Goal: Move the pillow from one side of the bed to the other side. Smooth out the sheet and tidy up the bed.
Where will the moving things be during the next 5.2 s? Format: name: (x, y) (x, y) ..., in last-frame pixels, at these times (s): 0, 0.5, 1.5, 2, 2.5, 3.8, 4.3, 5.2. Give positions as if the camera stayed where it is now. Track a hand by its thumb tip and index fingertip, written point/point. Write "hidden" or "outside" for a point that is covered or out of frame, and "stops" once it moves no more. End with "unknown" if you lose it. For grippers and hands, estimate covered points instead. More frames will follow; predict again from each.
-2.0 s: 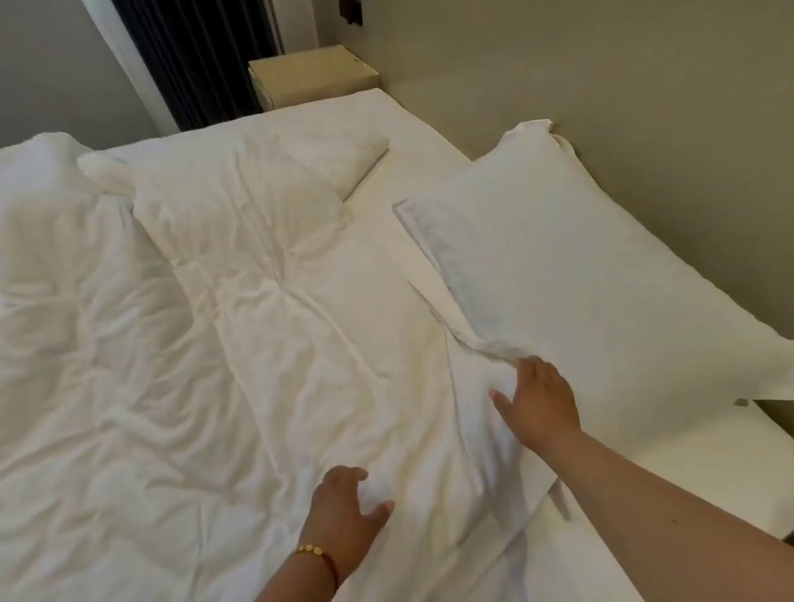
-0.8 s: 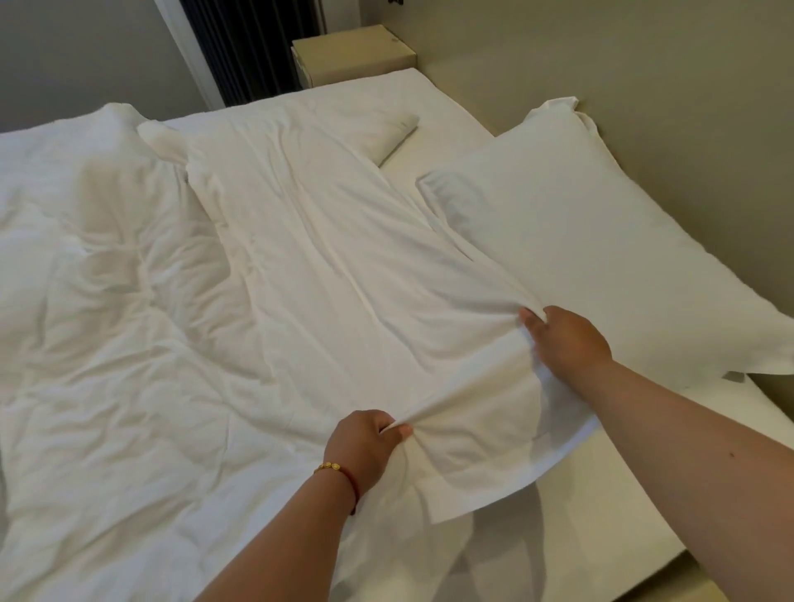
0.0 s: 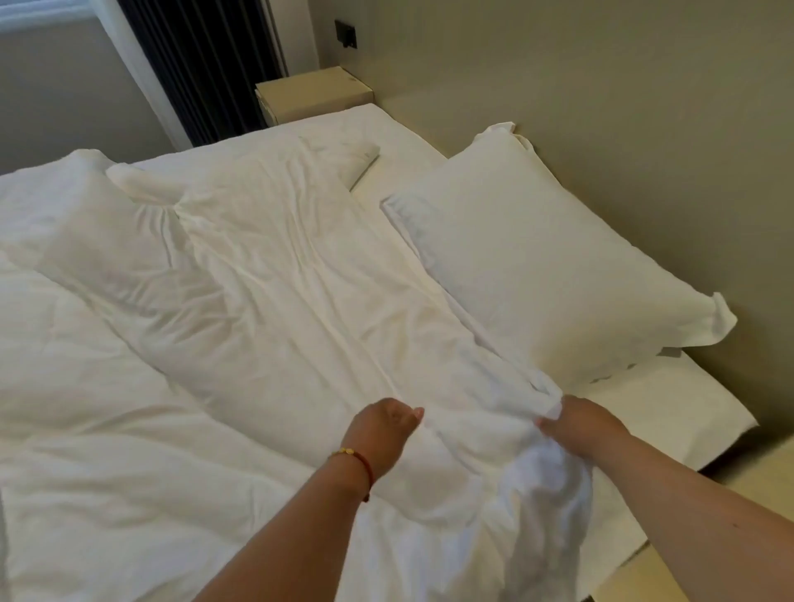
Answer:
white duvet: (236, 348) (274, 284) (366, 194) (425, 209) (428, 260) (260, 304) stops
left hand: (421, 406)/(407, 432) (408, 288)/(396, 296) (487, 172)/(474, 176) (546, 190)/(533, 182) (555, 347)/(546, 326) (473, 546)/(451, 516) outside outside
right hand: (533, 414)/(560, 410) (446, 329)/(476, 336) (563, 240)/(560, 243) (631, 251)/(634, 264) (640, 343)/(661, 337) (550, 422)/(573, 388) outside outside

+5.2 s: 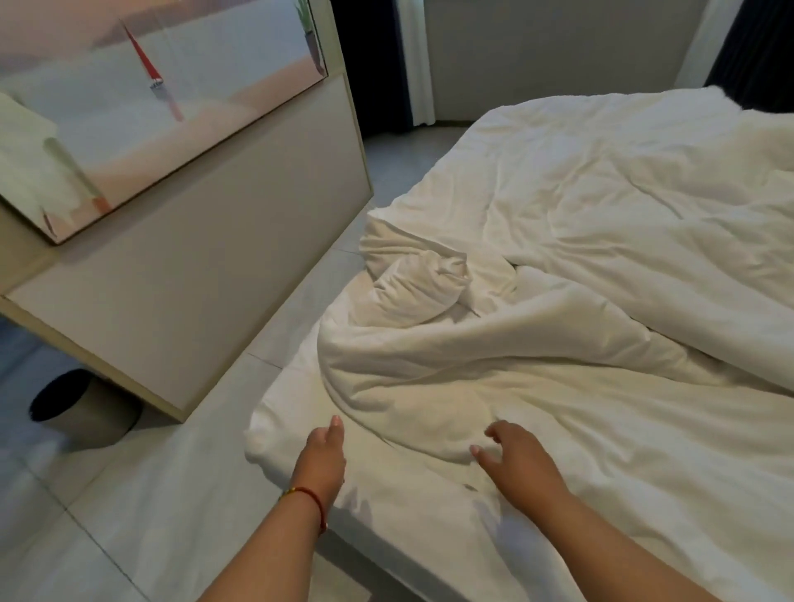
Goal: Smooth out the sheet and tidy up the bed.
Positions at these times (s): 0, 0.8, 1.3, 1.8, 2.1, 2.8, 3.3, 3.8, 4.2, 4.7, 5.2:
white duvet: (633, 273) (487, 273) (410, 267) (423, 273) (417, 265) (598, 301) (598, 301) (617, 335) (612, 334) (657, 420) (786, 517)
left hand: (335, 413)/(339, 428) (326, 311)/(348, 332) (266, 323)/(257, 326) (269, 339)/(297, 366) (259, 311)/(275, 336) (238, 381)/(240, 384) (434, 525)/(446, 495) (536, 526)/(518, 528) (577, 578)/(565, 598) outside outside
right hand: (470, 443)/(482, 428) (379, 419)/(381, 416) (314, 406)/(334, 430) (294, 376)/(299, 382) (257, 364)/(266, 373) (294, 380)/(309, 380) (552, 538)/(552, 559) (666, 518)/(636, 519) (720, 570)/(681, 553) outside outside

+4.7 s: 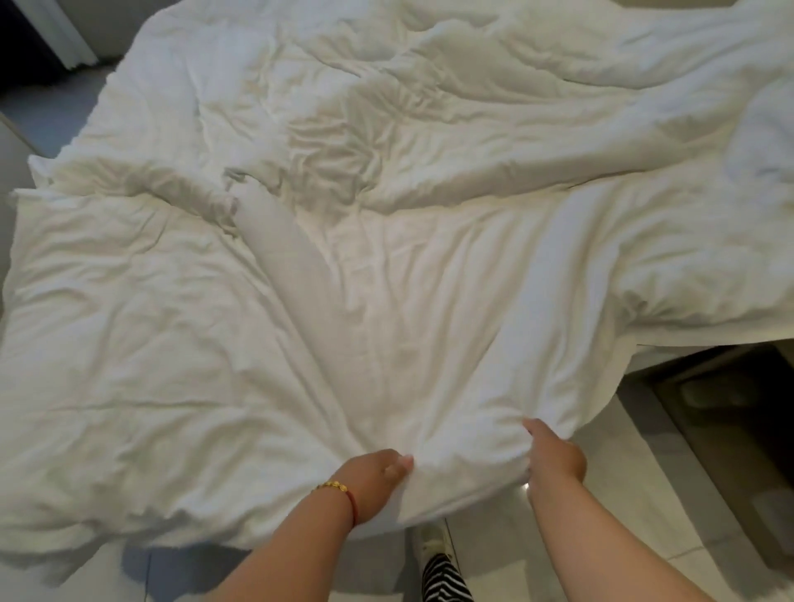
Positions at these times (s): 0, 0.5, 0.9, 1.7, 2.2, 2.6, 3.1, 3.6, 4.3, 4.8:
white duvet: (385, 199) (448, 190) (514, 165) (391, 194) (391, 194) (391, 194) (391, 194) (134, 195) (40, 189) (528, 226)
left hand: (408, 454)/(402, 474) (497, 373)/(494, 391) (591, 304)/(587, 315) (319, 311)/(312, 319) outside outside outside (13, 293)/(23, 293) outside outside
right hand: (523, 423)/(531, 435) (652, 351)/(605, 348) (672, 319)/(677, 330) (406, 257)/(413, 273) (75, 354)/(96, 375) outside (2, 332)/(8, 342) (10, 375)/(57, 354) outside outside

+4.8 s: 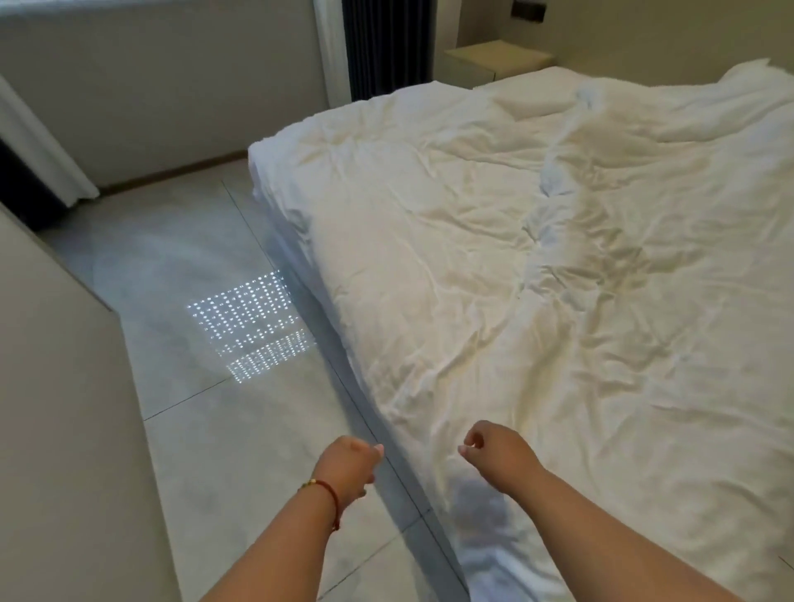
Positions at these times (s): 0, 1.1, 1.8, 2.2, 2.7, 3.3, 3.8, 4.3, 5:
white duvet: (583, 261) (583, 261) (583, 261) (583, 261) (583, 261) (583, 261) (583, 261) (460, 101) (444, 96)
left hand: (378, 446)/(375, 462) (189, 134)/(190, 137) (208, 65)/(209, 68) (246, 50)/(247, 53) (277, 55)/(276, 55) (370, 58)/(369, 59) (438, 79)/(433, 92) (464, 104)/(461, 117) (459, 54)/(457, 67)
right hand: (459, 444)/(468, 447) (247, 125)/(250, 132) (246, 66)/(248, 74) (280, 51)/(278, 54) (301, 54)/(299, 59) (373, 78)/(366, 83) (383, 104)/(376, 103) (395, 102)/(389, 101) (393, 79)/(388, 88)

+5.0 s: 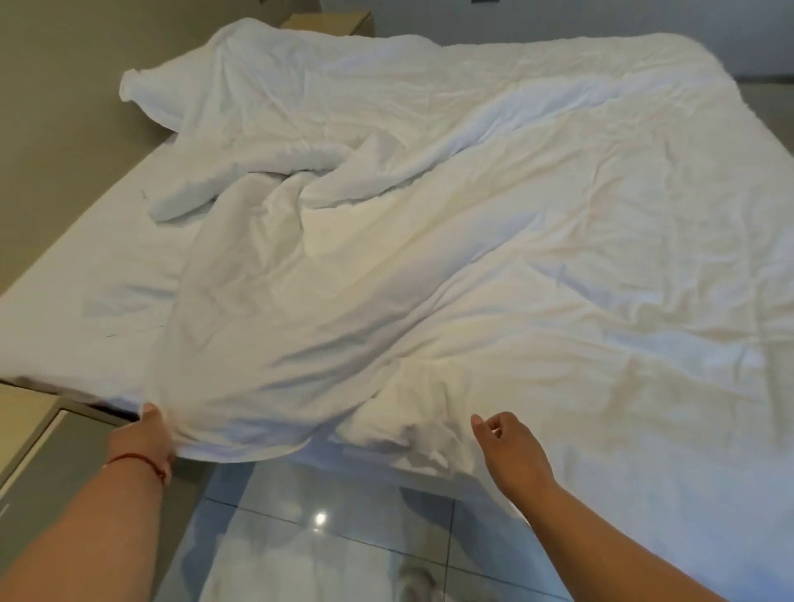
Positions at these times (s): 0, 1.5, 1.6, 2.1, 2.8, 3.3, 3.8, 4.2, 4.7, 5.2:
white duvet: (471, 236) (463, 272) (470, 242) (470, 242) (712, 268) (721, 271) (793, 285) (460, 213) stops
left hand: (151, 402)/(145, 442) (534, 594)/(525, 526) (595, 574)/(566, 508) outside/(754, 431) (755, 451)/(737, 440) outside/(793, 469) outside (768, 435)/(728, 398) (557, 480)/(538, 475) (121, 466)/(129, 479)
right hand: (476, 413)/(485, 430) outside outside outside outside outside outside outside (630, 468)/(637, 474) (283, 423)/(301, 439)

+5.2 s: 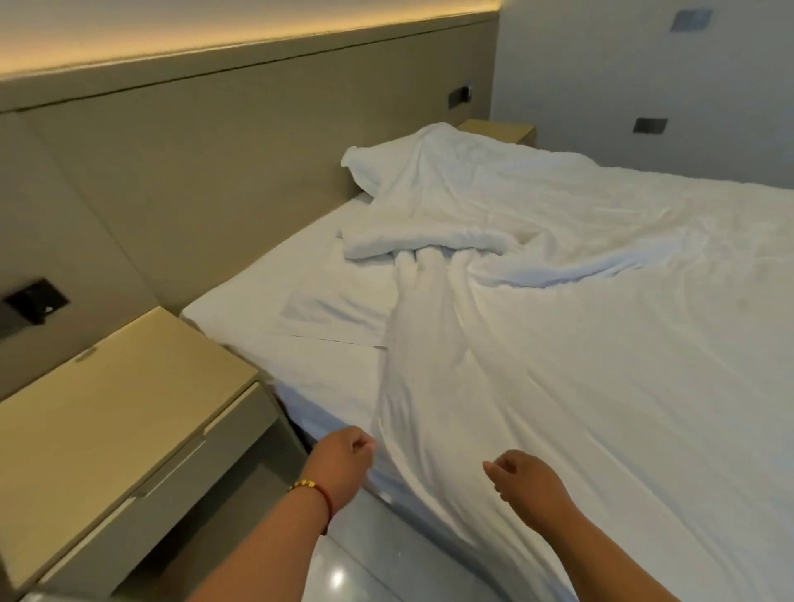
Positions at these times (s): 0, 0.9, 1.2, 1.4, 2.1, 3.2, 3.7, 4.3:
white duvet: (595, 310) (595, 310) (595, 310) (406, 246) (344, 222) (296, 224) (240, 241) (321, 270)
left hand: (364, 449)/(370, 461) (305, 287)/(288, 289) (309, 291)/(284, 298) (307, 285)/(305, 293) (245, 267)/(234, 281) (181, 260)/(172, 265) (95, 290)/(89, 295) (218, 280)/(213, 262)
right hand: (484, 463)/(492, 483) (345, 299)/(363, 293) (353, 318)/(368, 296) (358, 311)/(365, 315) (240, 284)/(244, 285) (197, 296)/(217, 279) (112, 321)/(130, 314) (244, 313)/(251, 320)

